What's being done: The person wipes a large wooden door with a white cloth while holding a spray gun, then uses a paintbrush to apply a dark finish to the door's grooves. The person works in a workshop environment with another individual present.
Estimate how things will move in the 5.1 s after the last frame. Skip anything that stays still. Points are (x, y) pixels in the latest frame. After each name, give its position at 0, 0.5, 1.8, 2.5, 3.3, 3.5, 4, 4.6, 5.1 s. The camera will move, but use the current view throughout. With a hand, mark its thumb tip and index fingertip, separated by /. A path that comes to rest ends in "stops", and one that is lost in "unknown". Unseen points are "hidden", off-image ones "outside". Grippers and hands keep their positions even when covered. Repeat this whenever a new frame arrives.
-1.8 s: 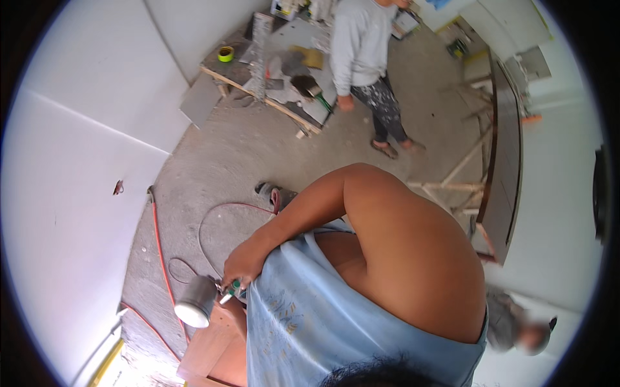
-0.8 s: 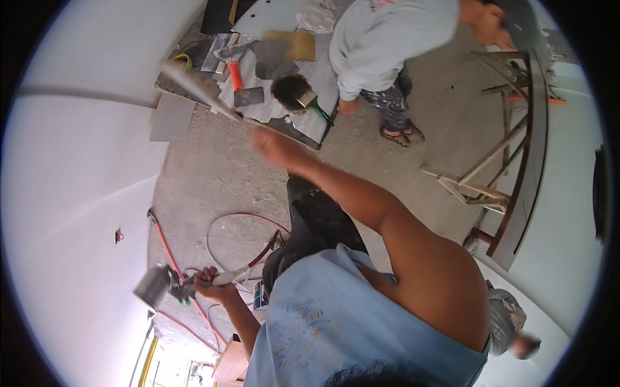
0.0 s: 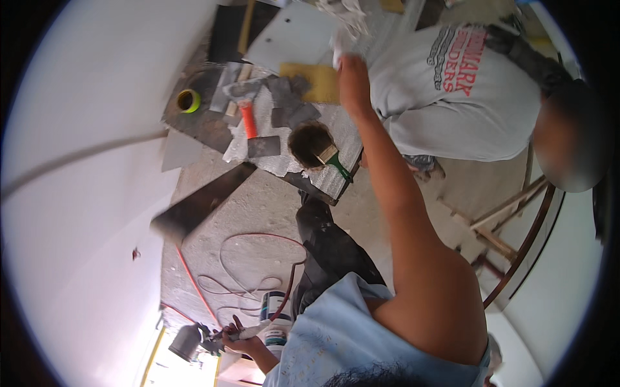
metal spray gun: (201, 342) (258, 358) outside (261, 378) (260, 384) (254, 385) outside outside outside
white cloth: (341, 46) (285, 351) (307, 380) (247, 375) (244, 382) (238, 370) (259, 383) (236, 378) (274, 386)
left hand: (223, 333)/(227, 330) (280, 355)/(270, 349) (309, 384)/(303, 380) (240, 369)/(236, 372) (232, 380)/(233, 381) (231, 371)/(225, 371) (249, 384)/(251, 385) (230, 380)/(231, 381) (264, 386)/(264, 386)
right hand: (341, 70)/(340, 63) (289, 349)/(284, 349) outside (278, 383)/(266, 378) outside/(265, 382) outside/(260, 384) outside outside outside/(263, 386)

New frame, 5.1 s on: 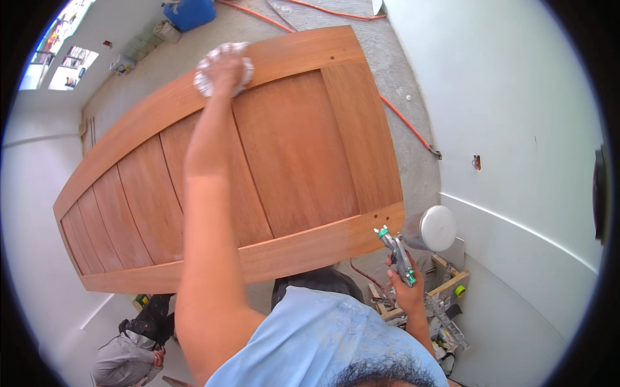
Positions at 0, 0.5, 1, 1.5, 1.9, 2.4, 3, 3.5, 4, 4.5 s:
metal spray gun: (408, 245) (410, 279) (382, 318) (361, 322) (308, 324) (215, 313) (233, 312) (220, 298) (216, 301) (211, 298)
white cloth: (224, 70) (373, 197) (297, 227) (244, 254) (237, 243) (135, 272) (132, 198) (166, 234) (159, 199) (168, 150)
left hand: (245, 54)/(235, 45) (389, 213)/(398, 194) (322, 227)/(306, 207) (266, 253)/(251, 236) (258, 246)/(243, 230) (140, 260)/(129, 256) (147, 197)/(141, 183) (174, 256)/(183, 249) (169, 213)/(174, 201) (182, 152)/(182, 132)
right hand: (389, 272)/(400, 249) (389, 300)/(404, 279) (366, 337)/(376, 321) (347, 340)/(357, 323) (302, 341)/(305, 325) (221, 334)/(217, 316) (228, 331)/(232, 314) (220, 321)/(222, 301) (211, 321)/(213, 303) (207, 321)/(210, 302)

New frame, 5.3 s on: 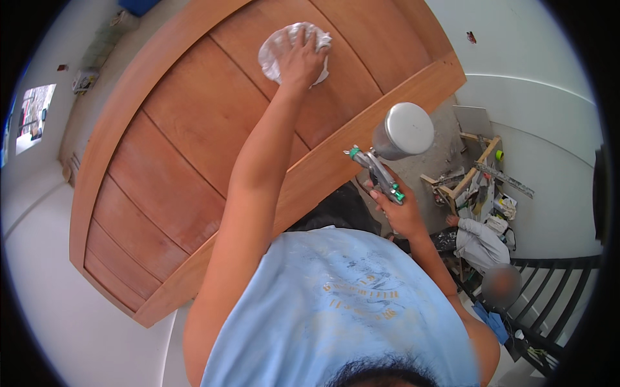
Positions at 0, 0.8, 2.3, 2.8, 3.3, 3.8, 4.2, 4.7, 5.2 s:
metal spray gun: (384, 158) (434, 103) (428, 102) (453, 66) outside outside outside outside outside
white cloth: (294, 54) (299, 27) (225, 49) outside (306, 47) (283, 40) (277, 15) outside outside
left hand: (328, 57)/(322, 37) (329, 35)/(326, 19) (240, 28)/(223, 22) outside (330, 41)/(312, 22) (307, 31)/(291, 16) outside outside outside
right hand: (373, 193)/(377, 164) (430, 131)/(426, 110) (431, 133)/(425, 110) (455, 90)/(448, 72) outside outside outside outside (419, 0)/outside

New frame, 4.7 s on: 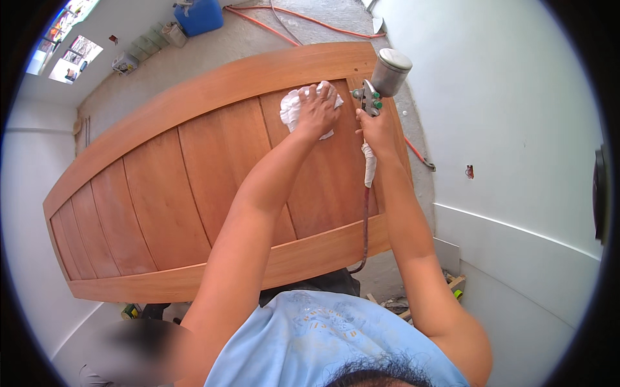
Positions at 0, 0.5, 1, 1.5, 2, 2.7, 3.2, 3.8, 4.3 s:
metal spray gun: (377, 89) (398, 128) (396, 228) (419, 246) (420, 221) (411, 214) (439, 211) (424, 229) (216, 279)
white cloth: (310, 108) (324, 120) (344, 194) (368, 187) (337, 72) (131, 154) (357, 89) (298, 88) (118, 177)
left hand: (337, 108)/(332, 89) (352, 126)/(348, 104) (349, 222)/(364, 216) (374, 209)/(391, 195) (366, 72)/(355, 55) (137, 129)/(124, 130) (387, 94)/(378, 75) (333, 92)/(322, 70) (126, 167)/(118, 155)
right hand: (358, 110)/(363, 101) (384, 152)/(387, 145) (388, 254)/(391, 239) (398, 268)/(400, 259) (400, 248)/(402, 236) (396, 248)/(396, 236) (427, 238)/(429, 220) (406, 251)/(408, 238) (215, 305)/(220, 293)

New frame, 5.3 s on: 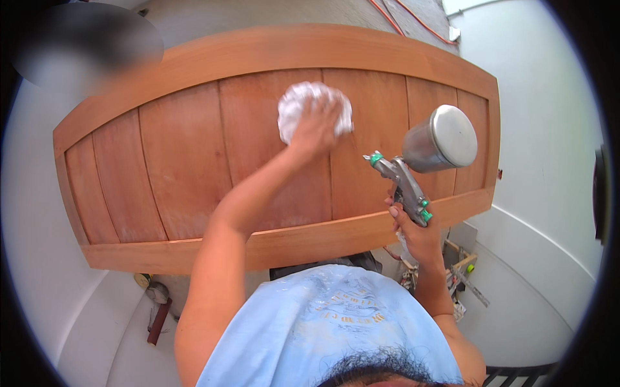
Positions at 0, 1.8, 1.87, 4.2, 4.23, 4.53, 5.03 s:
metal spray gun: (411, 169) (390, 193) (390, 196) (255, 188) (252, 186) (222, 173) (252, 207)
white cloth: (314, 113) (206, 111) (199, 118) (172, 94) (160, 99) (127, 118) (213, 118)
left hand: (343, 135)/(341, 107) (247, 112)/(238, 85) (225, 123)/(213, 96) (196, 91)/(188, 72) (182, 95)/(174, 77) (149, 114)/(142, 96) (233, 139)/(239, 113)
right hand: (392, 209)/(396, 189) (371, 231)/(373, 220) (368, 231)/(370, 220) (244, 228)/(255, 199) (239, 227)/(250, 200) (204, 209)/(218, 199) (235, 235)/(248, 223)

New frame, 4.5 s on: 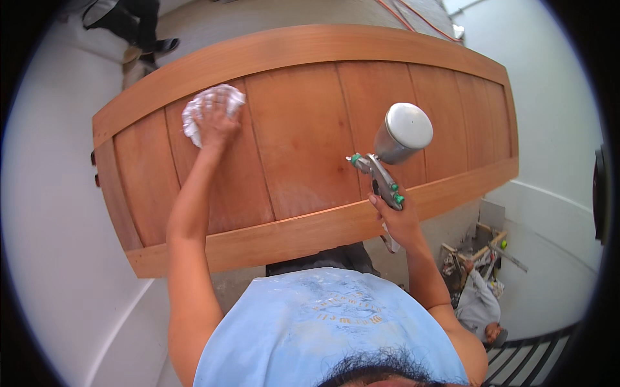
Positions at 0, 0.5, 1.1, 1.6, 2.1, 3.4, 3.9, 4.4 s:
metal spray gun: (386, 162) (387, 193) (388, 224) (431, 220) (446, 192) (452, 173) (445, 191) (455, 176)
white cloth: (212, 114) (327, 116) (262, 195) (357, 128) (376, 159) (321, 150) (377, 104) (333, 100)
left hand: (242, 110)/(231, 90) (348, 136)/(354, 112) (266, 225)/(284, 210) (376, 150)/(381, 128) (382, 183)/(394, 168) (349, 173)/(353, 148) (395, 119)/(396, 98) (364, 110)/(356, 89)
right hand: (372, 195)/(376, 186) (378, 220)/(381, 209) (379, 254)/(386, 231) (412, 239)/(422, 225) (433, 209)/(438, 196) (447, 203)/(444, 184) (435, 216)/(437, 197) (445, 202)/(444, 191)

